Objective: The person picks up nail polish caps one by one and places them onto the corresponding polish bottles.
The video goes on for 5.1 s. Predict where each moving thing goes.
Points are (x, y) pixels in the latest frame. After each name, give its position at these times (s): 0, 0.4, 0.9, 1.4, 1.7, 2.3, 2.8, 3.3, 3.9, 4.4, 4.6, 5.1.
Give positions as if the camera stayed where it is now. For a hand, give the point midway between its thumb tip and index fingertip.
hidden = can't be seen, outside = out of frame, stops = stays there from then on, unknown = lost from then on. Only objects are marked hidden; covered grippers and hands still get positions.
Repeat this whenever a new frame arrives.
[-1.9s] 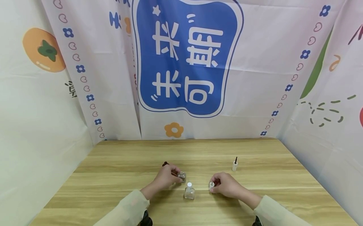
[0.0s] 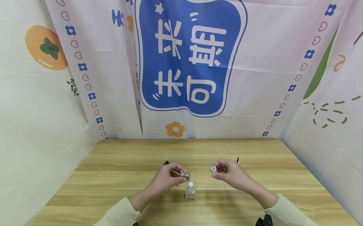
glass bottle of glitter nail polish: (185, 175) (188, 178) (190, 178) (191, 179) (192, 181) (193, 182) (194, 183) stops
white cap with clear brush: (214, 170) (212, 168) (211, 169) (208, 171) (207, 173) (206, 173) (205, 173) (202, 174) (199, 176) stops
left hand: (180, 176) (184, 178) (186, 178) (187, 180) (187, 180) (188, 182) (189, 183) (191, 185) stops
right hand: (206, 172) (205, 171) (202, 171) (200, 173) (198, 175) (198, 176) (197, 175) (195, 176) (192, 178) stops

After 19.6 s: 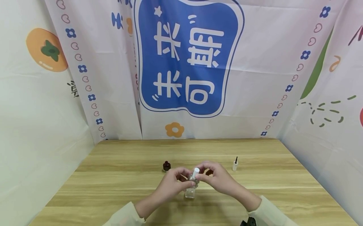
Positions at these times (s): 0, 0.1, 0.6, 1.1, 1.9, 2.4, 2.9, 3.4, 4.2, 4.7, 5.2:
glass bottle of glitter nail polish: (194, 181) (194, 180) (194, 175) (193, 168) (193, 166) (194, 167) (194, 169) (193, 171) stops
white cap with clear brush: (196, 172) (196, 171) (196, 165) (195, 160) (195, 158) (195, 160) (194, 162) (194, 164) stops
left hand: (189, 180) (190, 178) (190, 172) (189, 167) (188, 164) (189, 165) (188, 167) stops
right hand: (190, 174) (190, 172) (190, 167) (189, 160) (189, 159) (189, 160) (189, 161) (189, 164) stops

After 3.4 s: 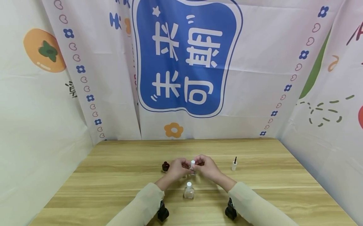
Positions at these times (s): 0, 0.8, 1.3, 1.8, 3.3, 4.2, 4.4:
left hand: (188, 169) (187, 170) (186, 170) (187, 170) (164, 151) (155, 161) (156, 162)
right hand: (188, 164) (187, 165) (187, 166) (187, 165) (213, 147) (233, 156) (232, 160)

